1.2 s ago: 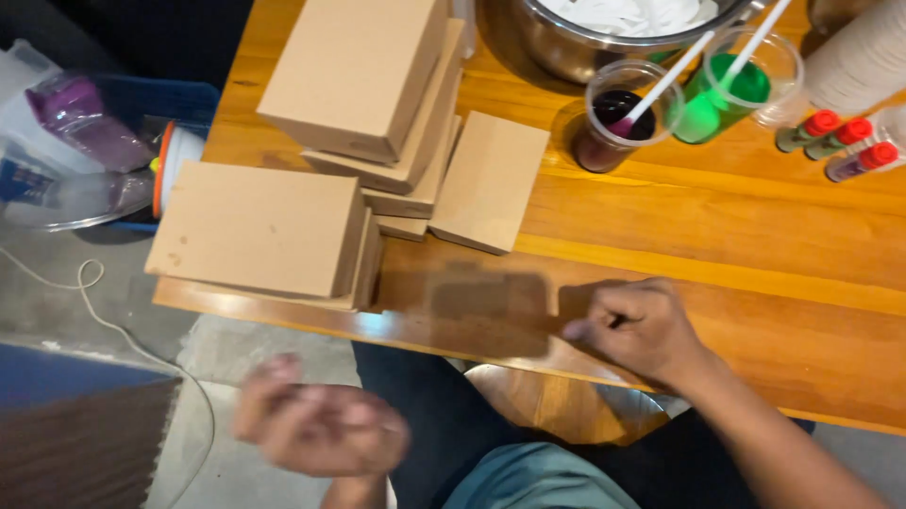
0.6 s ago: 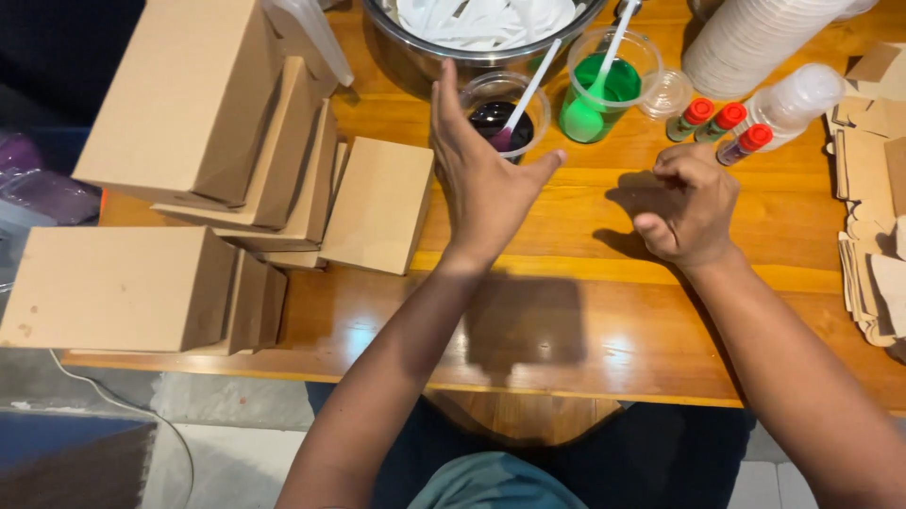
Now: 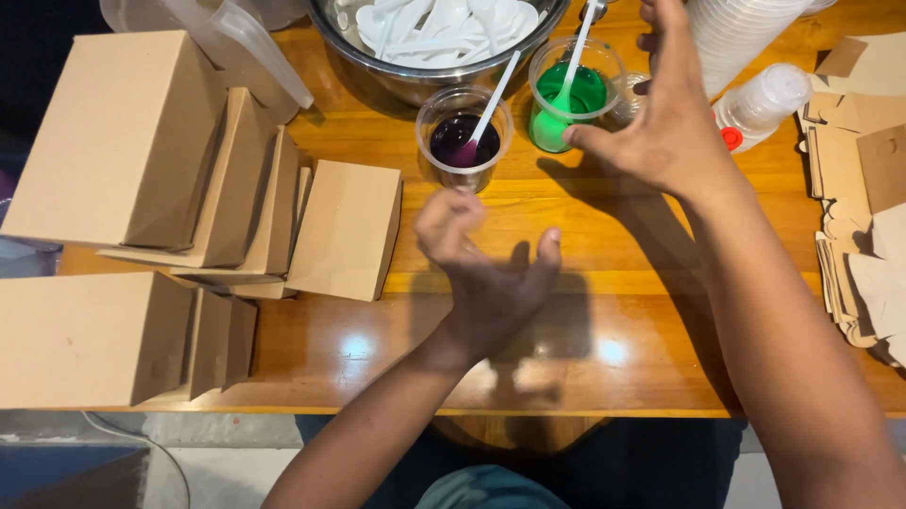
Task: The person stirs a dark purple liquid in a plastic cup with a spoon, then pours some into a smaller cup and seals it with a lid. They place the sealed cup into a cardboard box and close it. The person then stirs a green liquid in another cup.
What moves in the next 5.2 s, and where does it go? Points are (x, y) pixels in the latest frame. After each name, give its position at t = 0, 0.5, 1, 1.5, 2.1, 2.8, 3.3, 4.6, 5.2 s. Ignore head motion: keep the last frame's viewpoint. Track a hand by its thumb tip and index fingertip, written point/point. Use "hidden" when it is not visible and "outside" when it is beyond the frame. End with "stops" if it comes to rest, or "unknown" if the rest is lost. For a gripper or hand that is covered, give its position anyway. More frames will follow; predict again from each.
clear plastic cup of green liquid: (572, 93) (578, 116) (583, 150) (583, 151) (578, 153) (566, 143) stops
white plastic spoon: (575, 64) (575, 64) (575, 64) (601, 121) (584, 120) (589, 117) (588, 121) (571, 131) (588, 110)
left hand: (544, 232)/(479, 222) (579, 233)/(553, 144) (593, 207)/(527, 122) (575, 199)/(545, 113) (567, 193)/(548, 118) (557, 188)/(533, 116) stops
right hand: (567, 129)/outside (546, 131)/(631, 6) (614, 81)/(602, 65) (603, 114)/(610, 102) (578, 121)/(577, 113) (594, 108)/(585, 105) (590, 94)/(574, 93) (571, 106)/(556, 102) (592, 87)/(583, 87)

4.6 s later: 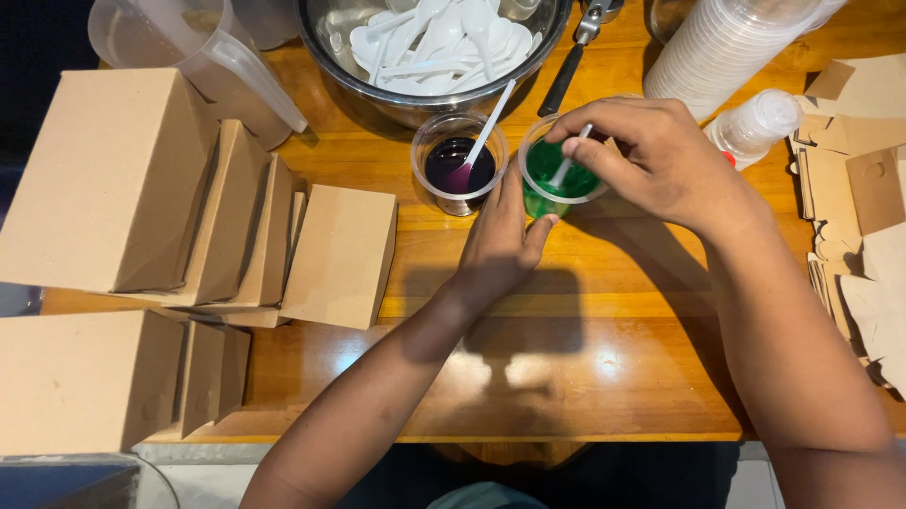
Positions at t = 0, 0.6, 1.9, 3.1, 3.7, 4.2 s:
white plastic spoon: (568, 161) (585, 140) (580, 157) (569, 161) (581, 157) (568, 149)
right hand: (569, 142)/(553, 136) (589, 122)/(580, 121) (586, 136)/(565, 133) (569, 145)/(553, 134) (589, 135)/(569, 137) (574, 133)/(554, 124)

